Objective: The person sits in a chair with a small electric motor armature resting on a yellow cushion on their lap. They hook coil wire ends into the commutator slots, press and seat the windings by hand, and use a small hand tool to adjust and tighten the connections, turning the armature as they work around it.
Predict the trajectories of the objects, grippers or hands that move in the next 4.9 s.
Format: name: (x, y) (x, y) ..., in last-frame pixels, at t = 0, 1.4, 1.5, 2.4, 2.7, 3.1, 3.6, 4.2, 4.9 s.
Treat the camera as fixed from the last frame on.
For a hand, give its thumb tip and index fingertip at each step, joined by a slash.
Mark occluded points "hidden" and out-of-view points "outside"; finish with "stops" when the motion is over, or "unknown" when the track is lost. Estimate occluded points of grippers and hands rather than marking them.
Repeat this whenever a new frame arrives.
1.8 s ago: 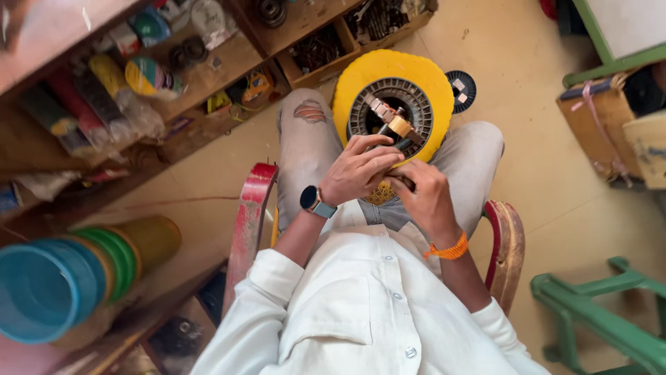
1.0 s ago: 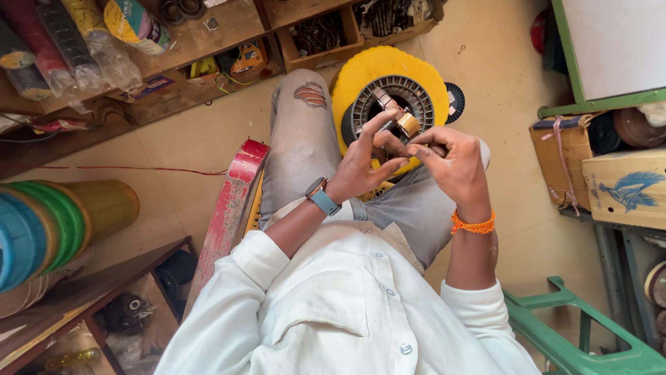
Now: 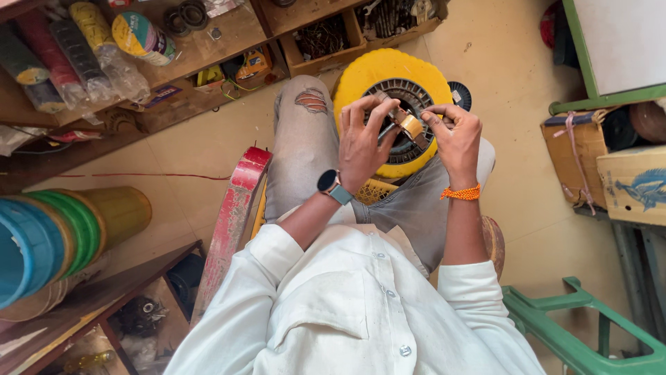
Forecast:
motor armature with copper winding and shaft: (407, 123) (404, 121) (399, 124) (402, 128) (413, 129) (423, 134) (429, 129) (418, 128) (408, 129)
left hand: (394, 129)/(393, 96) (386, 168)/(403, 149) (390, 174)/(394, 145) (395, 134)/(385, 120) (400, 135)/(392, 112) (406, 137)/(459, 100) (414, 143)/(460, 99) (392, 143)/(420, 117) (407, 172)/(409, 159)
right hand: (425, 113)/(428, 112) (394, 178)/(398, 174) (398, 175)/(403, 171) (416, 121)/(416, 119) (429, 126)/(430, 125) (457, 144)/(457, 140) (446, 151)/(446, 149) (400, 168)/(403, 164) (423, 169)/(425, 161)

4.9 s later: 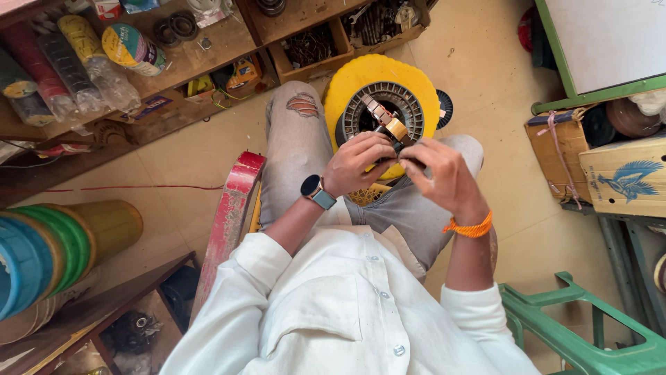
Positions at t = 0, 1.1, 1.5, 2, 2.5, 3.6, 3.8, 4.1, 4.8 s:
motor armature with copper winding and shaft: (390, 123) (393, 127) (408, 129) (416, 125) (414, 126) (402, 127) (406, 126) (422, 129) (420, 132)
left hand: (391, 165)/(392, 152) (384, 132)/(381, 130) (402, 138)/(446, 100) (411, 145)/(446, 98) (397, 133)/(436, 103) (390, 134)/(375, 109) (394, 130)/(391, 99) (412, 138)/(456, 102) (408, 137)/(445, 103)
right hand: (405, 161)/(407, 153) (425, 119)/(426, 115) (450, 130)/(449, 126) (419, 150)/(420, 147) (390, 157)/(393, 152) (428, 112)/(427, 109) (441, 119)/(440, 117) (465, 135)/(463, 132) (397, 167)/(397, 160)

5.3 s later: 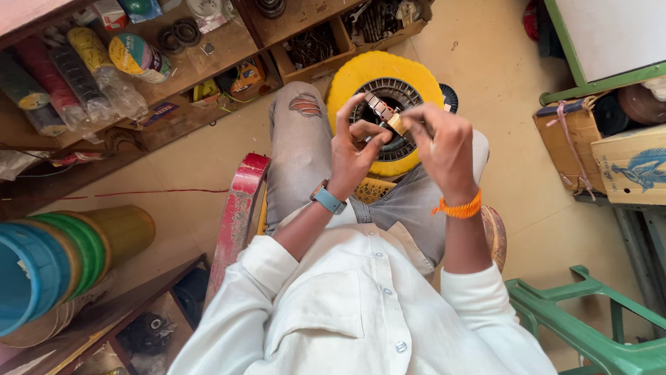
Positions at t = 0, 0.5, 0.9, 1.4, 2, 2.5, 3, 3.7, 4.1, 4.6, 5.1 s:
motor armature with copper winding and shaft: (392, 119) (396, 115) (408, 118) (407, 119) (393, 122) (395, 122) (403, 119) (416, 115) (410, 121) (392, 121) (393, 123)
left hand: (385, 136)/(358, 95) (386, 122)/(366, 89) (403, 131)/(427, 99) (397, 130)/(440, 76) (391, 164)/(390, 133) (384, 130)/(360, 103) (393, 129)/(380, 96) (395, 120)/(439, 73) (393, 125)/(425, 88) (388, 149)/(371, 120) (387, 130)/(364, 107)
right hand: (409, 119)/(411, 116) (417, 107)/(415, 105) (440, 124)/(437, 122) (414, 148)/(413, 143) (404, 158)/(406, 156) (410, 105)/(409, 104) (428, 114)/(427, 111) (435, 140)/(433, 136) (400, 150)/(399, 143) (396, 140)/(401, 135) (408, 109)/(409, 107)

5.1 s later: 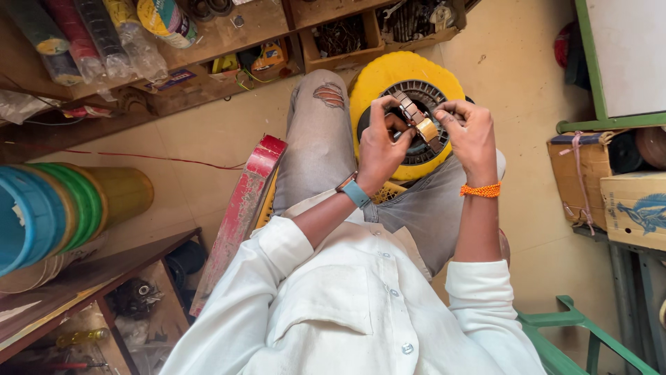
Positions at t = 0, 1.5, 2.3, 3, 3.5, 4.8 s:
left hand: (413, 130)/(394, 102) (400, 151)/(428, 145) (403, 145)/(389, 121) (408, 130)/(395, 111) (420, 140)/(467, 88) (409, 138)/(438, 128)
right hand: (437, 112)/(438, 110) (404, 172)/(408, 168) (430, 134)/(441, 129) (448, 117)/(452, 118) (465, 146)/(467, 143) (404, 171)/(402, 167)

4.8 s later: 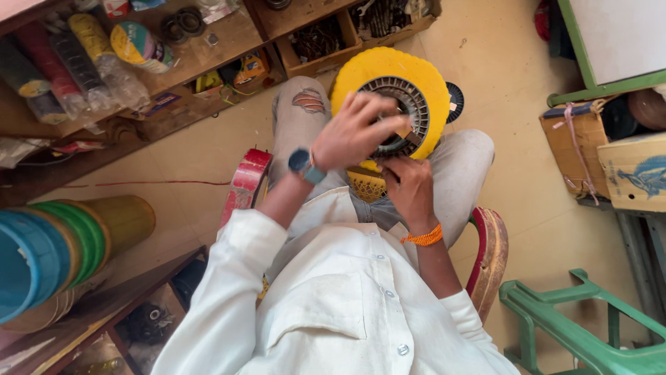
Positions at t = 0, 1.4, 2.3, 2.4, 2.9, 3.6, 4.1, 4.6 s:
motor armature with copper winding and shaft: (395, 125) (392, 118) (410, 123) (412, 121) (401, 127) (393, 124) (410, 120) (405, 124)
left hand: (385, 135)/(409, 121) (382, 125)/(362, 116) (399, 127)/(440, 84) (397, 125)/(443, 77) (384, 133)/(411, 108) (382, 136)/(357, 103) (399, 131)/(419, 95) (389, 129)/(421, 71)
right hand: (385, 167)/(382, 164) (412, 102)/(411, 98) (444, 132)/(442, 129) (440, 138)/(436, 133) (392, 154)/(393, 149) (416, 106)/(417, 102) (438, 120)/(438, 120) (430, 150)/(427, 145)

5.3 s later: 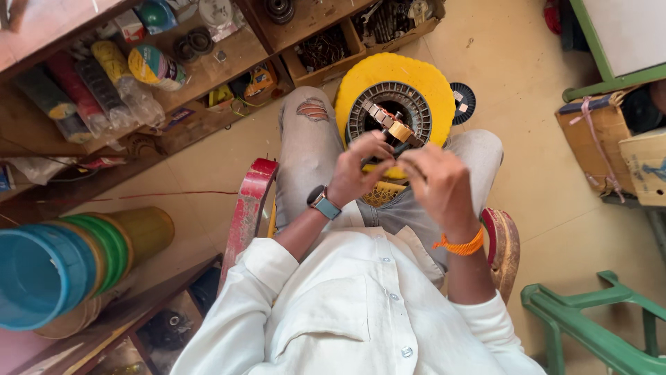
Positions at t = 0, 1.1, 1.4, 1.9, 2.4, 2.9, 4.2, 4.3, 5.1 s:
motor armature with copper winding and shaft: (394, 126) (407, 122) (404, 124) (398, 127) (393, 131) (389, 129) (389, 127) (395, 125) (395, 128)
left hand: (391, 165)/(386, 137) (399, 124)/(424, 103) (398, 124)/(425, 111) (382, 132)/(421, 90) (380, 135)/(411, 97) (387, 158)/(361, 116) (388, 131)/(404, 97) (389, 129)/(421, 87) (378, 136)/(400, 109)
right hand: (401, 163)/(407, 159) (429, 115)/(429, 112) (437, 121)/(434, 117) (422, 146)/(420, 142) (385, 159)/(384, 151) (388, 163)/(390, 156) (428, 119)/(428, 119) (439, 126)/(438, 125) (391, 160)/(388, 152)

